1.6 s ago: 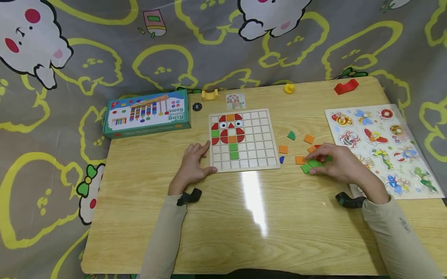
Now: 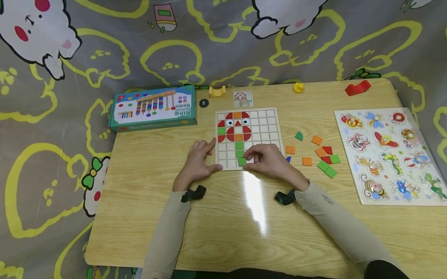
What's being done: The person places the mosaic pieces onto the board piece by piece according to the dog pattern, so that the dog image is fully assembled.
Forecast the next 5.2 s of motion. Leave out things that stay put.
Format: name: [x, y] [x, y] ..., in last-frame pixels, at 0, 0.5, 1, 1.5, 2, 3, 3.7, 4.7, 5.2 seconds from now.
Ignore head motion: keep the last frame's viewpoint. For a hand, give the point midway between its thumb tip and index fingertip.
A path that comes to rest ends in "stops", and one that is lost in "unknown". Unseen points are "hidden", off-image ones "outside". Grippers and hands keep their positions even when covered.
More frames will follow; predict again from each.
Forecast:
orange square tile: [290, 150] [290, 150] [290, 150] [290, 149] [291, 144] [248, 145] stops
orange square tile: [307, 161] [307, 161] [307, 161] [307, 161] [307, 161] [307, 161] hidden [307, 161] [289, 147]
right hand: [251, 163] [250, 163] [290, 149] [300, 148] [298, 144] [256, 146] [271, 141] [314, 162] [297, 147]

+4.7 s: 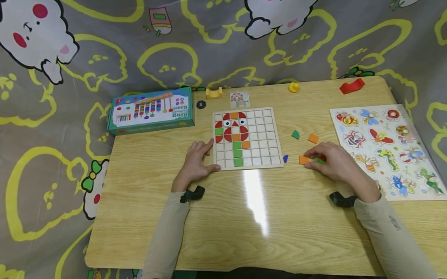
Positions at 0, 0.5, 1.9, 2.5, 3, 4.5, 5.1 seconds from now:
orange square tile: [304, 160] [285, 146] [247, 152] stops
orange square tile: [313, 138] [313, 138] [313, 138] [314, 138] [304, 130] [254, 143] [254, 143]
right hand: [311, 160] [293, 146] [260, 150] [321, 138] [312, 132] [277, 141] [324, 146]

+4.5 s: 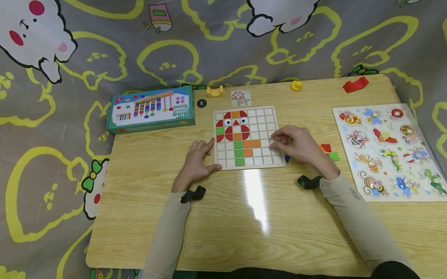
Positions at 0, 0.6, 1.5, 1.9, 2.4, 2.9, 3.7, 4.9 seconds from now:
orange square tile: hidden [320, 149] [282, 138] [261, 148] [257, 152] stops
dark green quarter-circle tile: [298, 134] [298, 134] [298, 134] [298, 134] [298, 134] [298, 134] [297, 133] [265, 143]
right hand: [279, 141] [327, 146] [288, 137] [268, 150] [265, 153] [265, 152] [302, 133] [270, 143]

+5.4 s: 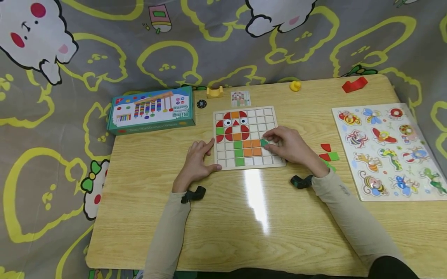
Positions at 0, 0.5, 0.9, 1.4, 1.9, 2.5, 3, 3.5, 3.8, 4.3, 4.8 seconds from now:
green square tile: [322, 163] [322, 163] [322, 163] [317, 160] [305, 154] [276, 152] [267, 151] stops
right hand: [272, 141] [321, 150] [324, 162] [319, 160] [310, 154] [282, 152] [274, 152] [274, 151] [275, 151] [316, 148] [333, 169]

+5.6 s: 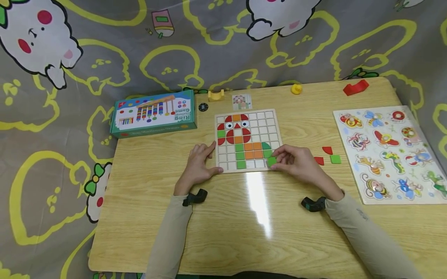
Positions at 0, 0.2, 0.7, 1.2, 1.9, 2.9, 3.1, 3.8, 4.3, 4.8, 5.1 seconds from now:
red quarter-circle tile: [328, 150] [328, 150] [328, 150] [328, 150] [328, 149] [275, 121] [269, 120] [255, 123] stops
right hand: [279, 162] [276, 164] [277, 164] [316, 145] [335, 150] [282, 118] [276, 116] [260, 117] [262, 123] [261, 124] [281, 119]

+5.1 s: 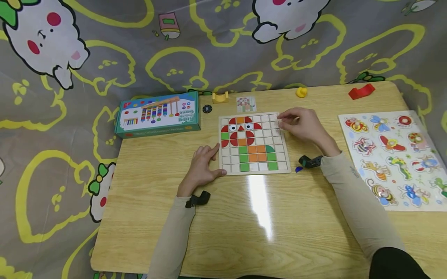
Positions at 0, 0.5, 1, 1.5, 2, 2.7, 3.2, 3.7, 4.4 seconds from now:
green square tile: [336, 163] [336, 163] [335, 162] [326, 144] [284, 131] [259, 132] stops
right hand: [286, 122] [331, 150] [339, 161] [331, 142] [291, 129] [265, 133] [267, 133] [292, 135] [331, 168]

